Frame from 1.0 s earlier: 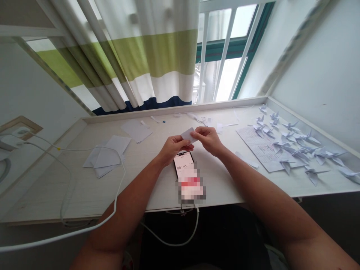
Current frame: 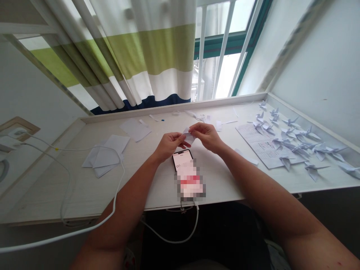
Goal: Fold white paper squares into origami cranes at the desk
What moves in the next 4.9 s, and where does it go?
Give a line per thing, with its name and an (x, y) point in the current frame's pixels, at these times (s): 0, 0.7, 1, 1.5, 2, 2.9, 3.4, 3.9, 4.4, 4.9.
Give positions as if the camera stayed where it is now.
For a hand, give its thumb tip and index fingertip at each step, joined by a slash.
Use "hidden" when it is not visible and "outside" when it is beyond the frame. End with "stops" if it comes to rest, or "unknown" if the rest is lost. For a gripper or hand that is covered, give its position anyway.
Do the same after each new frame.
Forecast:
folded white paper square: (189, 137) (191, 138) (192, 139) (193, 138) (195, 138) (195, 140) (187, 129) (186, 130) stops
left hand: (189, 135)/(190, 137) (190, 137)/(192, 141) (190, 135)/(193, 142) (188, 136)/(192, 142) (191, 138)/(195, 141) (192, 139)/(195, 141) (188, 132)/(186, 132) (189, 133)/(182, 137) (190, 135)/(185, 136) (193, 138)/(187, 136)
right hand: (190, 131)/(190, 132) (191, 133)/(192, 133) (189, 133)/(189, 130) (195, 134)/(196, 134) (197, 135)/(198, 135) (195, 136)/(195, 139) (189, 130)/(189, 127) (187, 132)/(191, 128) (189, 128)/(193, 134) (187, 130)/(191, 134)

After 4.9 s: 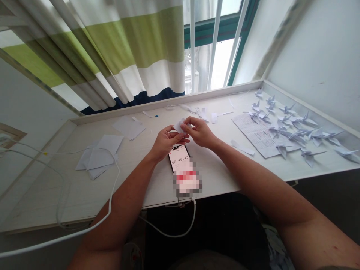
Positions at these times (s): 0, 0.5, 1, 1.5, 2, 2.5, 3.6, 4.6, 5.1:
left hand: (186, 133)/(180, 131) (187, 131)/(185, 130) (187, 133)/(182, 131) (186, 133)/(183, 131) (188, 134)/(184, 131) (184, 130)/(178, 126) (180, 129)/(177, 126) (178, 124)/(169, 122) (178, 125)/(174, 126)
right hand: (179, 125)/(185, 129) (179, 124)/(185, 129) (180, 124)/(185, 129) (181, 124)/(186, 129) (180, 126)/(183, 121) (179, 129)/(182, 117) (179, 127)/(180, 124) stops

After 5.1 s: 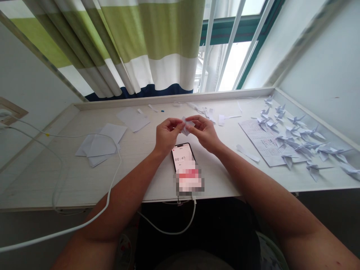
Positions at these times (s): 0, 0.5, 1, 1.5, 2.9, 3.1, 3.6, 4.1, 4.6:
left hand: (187, 122)/(182, 123) (186, 121)/(180, 122) (186, 122)/(178, 119) (185, 126)/(180, 124) (192, 131)/(189, 130) (193, 132)/(190, 131) (192, 133)/(190, 131) (195, 137)/(190, 136) (194, 138)/(192, 135)
right hand: (185, 126)/(186, 121) (183, 129)/(185, 121) (182, 131)/(186, 121) (186, 127)/(186, 126) (189, 125)/(189, 125) (188, 124)/(189, 125) (189, 124)/(189, 125) (188, 127)/(189, 130) (188, 127)/(188, 132)

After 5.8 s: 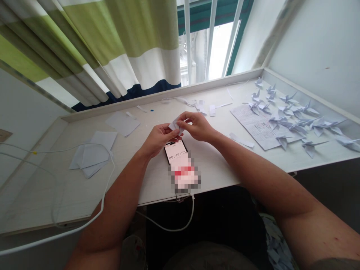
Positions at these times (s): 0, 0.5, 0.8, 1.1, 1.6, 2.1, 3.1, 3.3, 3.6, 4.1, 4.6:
left hand: (182, 130)/(182, 129) (183, 127)/(180, 127) (182, 128)/(181, 128) (182, 130)/(181, 130) (182, 128)/(181, 128) (182, 129)/(180, 128) (182, 126)/(180, 126) (181, 125)/(180, 125) (175, 120)/(174, 120) (174, 120)/(174, 124) (171, 117)/(174, 123)
right hand: (177, 122)/(177, 124) (177, 122)/(176, 124) (179, 123)/(178, 123) (179, 123)/(179, 124) (178, 121)/(179, 123) (180, 119)/(179, 119) (174, 123)/(173, 113) (173, 121)/(175, 122) (172, 121)/(176, 126) (171, 122)/(177, 127) (173, 121)/(180, 127)

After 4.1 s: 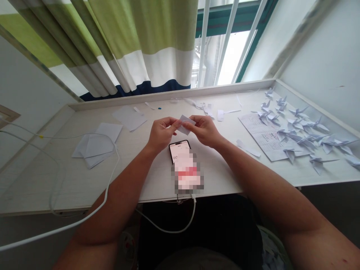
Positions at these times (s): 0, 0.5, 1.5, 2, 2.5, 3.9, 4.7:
left hand: (184, 120)/(183, 124) (182, 117)/(183, 123) (190, 123)/(187, 126) (192, 127)/(191, 131) (191, 125)/(188, 129) (193, 125)/(190, 129) (190, 122)/(188, 127)
right hand: (181, 122)/(185, 128) (183, 121)/(188, 128) (189, 113)/(192, 126) (188, 112)/(194, 126) (190, 111)/(192, 126) (183, 121)/(188, 127) (187, 116)/(187, 123)

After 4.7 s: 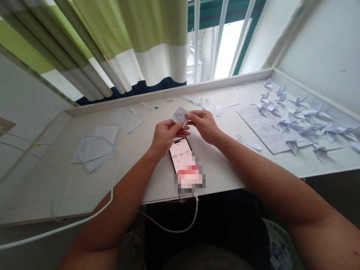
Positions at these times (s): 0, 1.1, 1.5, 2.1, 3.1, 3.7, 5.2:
left hand: (187, 119)/(185, 124) (184, 115)/(184, 121) (185, 117)/(185, 123) (187, 118)/(186, 123) (186, 118)/(186, 122) (191, 120)/(191, 126) (177, 113)/(177, 118)
right hand: (183, 113)/(184, 120) (182, 117)/(180, 114) (182, 117)/(182, 117) (181, 115)/(184, 113) (181, 113)/(182, 120) (182, 110)/(186, 118) (177, 116)/(181, 125)

